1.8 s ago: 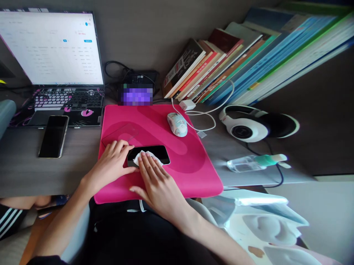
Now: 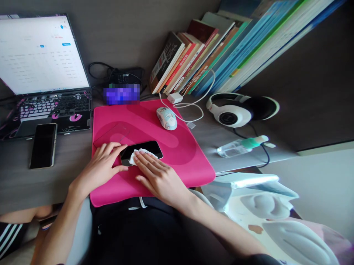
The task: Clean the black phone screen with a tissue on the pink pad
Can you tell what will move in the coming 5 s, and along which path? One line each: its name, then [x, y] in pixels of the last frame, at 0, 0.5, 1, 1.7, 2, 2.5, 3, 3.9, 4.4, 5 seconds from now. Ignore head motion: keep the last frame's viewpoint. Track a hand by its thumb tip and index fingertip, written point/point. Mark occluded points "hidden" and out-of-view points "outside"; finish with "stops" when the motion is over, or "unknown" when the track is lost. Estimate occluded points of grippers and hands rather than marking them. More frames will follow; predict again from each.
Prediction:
white tissue: [141, 156] [151, 145] [153, 155] [146, 147] [144, 158] [137, 147] [133, 159] [129, 148] [126, 158] [143, 159]
right hand: [137, 177]/[132, 158] [148, 162]/[146, 142] [151, 177]/[150, 154] [139, 169]/[140, 146] [138, 185]/[139, 158] [129, 169]/[130, 146] [130, 184]/[125, 160] [117, 173]/[118, 152] [125, 182]/[118, 163] [146, 177]/[136, 160]

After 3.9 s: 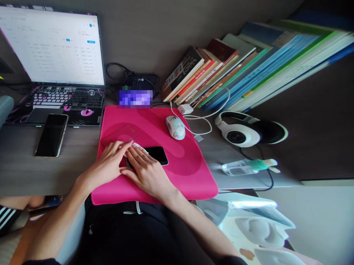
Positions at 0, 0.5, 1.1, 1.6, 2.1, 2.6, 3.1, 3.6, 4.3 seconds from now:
white tissue: [137, 149] [133, 159] [150, 162] [156, 149] [136, 150] [133, 157] [138, 161] [139, 148] [152, 154]
left hand: [125, 165]/[136, 141] [126, 164]/[138, 147] [133, 169]/[137, 148] [132, 169]/[139, 148] [130, 166]/[134, 137] [125, 164]/[135, 139] [129, 165]/[137, 141] [133, 167]/[137, 144] [135, 168]/[139, 148]
right hand: [122, 172]/[125, 151] [129, 182]/[124, 163] [150, 181]/[144, 162] [153, 167]/[151, 147] [126, 176]/[128, 150] [125, 190]/[125, 162] [131, 189]/[129, 164] [133, 168]/[133, 148] [148, 173]/[148, 151]

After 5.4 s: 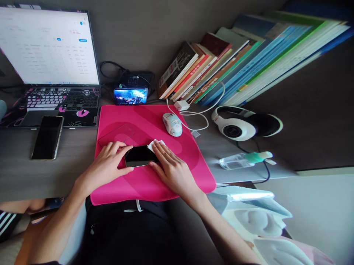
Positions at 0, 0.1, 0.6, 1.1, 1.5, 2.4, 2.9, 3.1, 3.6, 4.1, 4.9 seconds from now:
white tissue: [155, 146] [157, 148] [155, 150] [155, 157] [149, 148] [136, 149] [133, 153] [134, 149] [134, 160] [154, 154] [154, 147]
left hand: [131, 167]/[135, 147] [131, 167]/[135, 147] [132, 167]/[135, 148] [132, 168]/[134, 148] [132, 167]/[136, 148] [130, 165]/[133, 139] [129, 166]/[134, 141] [127, 165]/[133, 139] [128, 164]/[135, 142] [131, 168]/[135, 147] [133, 168]/[137, 146]
right hand: [151, 163]/[151, 143] [152, 166]/[153, 145] [152, 169]/[153, 148] [151, 180]/[153, 156] [143, 169]/[144, 145] [127, 171]/[128, 148] [122, 180]/[122, 155] [119, 175]/[119, 152] [131, 183]/[128, 163] [152, 171]/[150, 152] [151, 163]/[151, 143]

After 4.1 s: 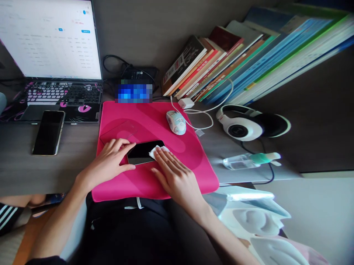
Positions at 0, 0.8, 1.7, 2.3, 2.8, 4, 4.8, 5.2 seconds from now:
white tissue: [157, 152] [158, 144] [158, 144] [157, 144] [158, 144] [157, 148] [156, 141] [158, 149]
right hand: [154, 169]/[154, 150] [154, 161]/[154, 141] [154, 160]/[154, 140] [154, 160]/[155, 139] [154, 160]/[154, 139] [154, 168]/[154, 147] [145, 162]/[149, 140] [142, 175]/[151, 148]

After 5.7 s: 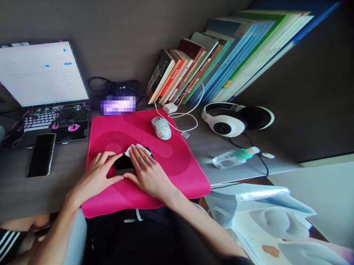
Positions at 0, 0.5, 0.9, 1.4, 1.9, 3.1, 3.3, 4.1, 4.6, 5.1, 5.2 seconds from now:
white tissue: [136, 151] [134, 153] [137, 163] [133, 155] [128, 161] [123, 167] [134, 167] [141, 150] [142, 152] [143, 154] [143, 154]
right hand: [124, 175]/[128, 150] [126, 173]/[126, 153] [127, 185]/[129, 162] [124, 177]/[125, 157] [118, 189]/[121, 163] [121, 204]/[118, 172] [131, 195]/[127, 169] [139, 169]/[137, 148] [139, 170]/[137, 148] [144, 169]/[138, 151] [144, 169]/[137, 152]

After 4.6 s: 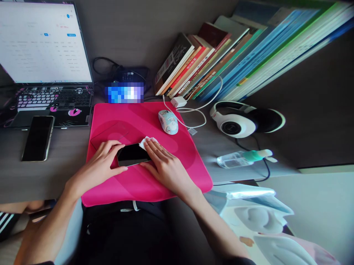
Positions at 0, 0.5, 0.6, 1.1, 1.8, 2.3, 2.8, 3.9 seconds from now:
white tissue: [147, 144] [148, 146] [148, 146] [149, 148] [149, 148] [149, 148] [148, 148] [152, 157]
right hand: [143, 162]/[142, 139] [148, 162]/[143, 143] [148, 162]/[143, 143] [149, 163]/[144, 147] [147, 163]/[145, 148] [148, 161]/[146, 148] [148, 162]/[146, 148] [149, 175]/[148, 158]

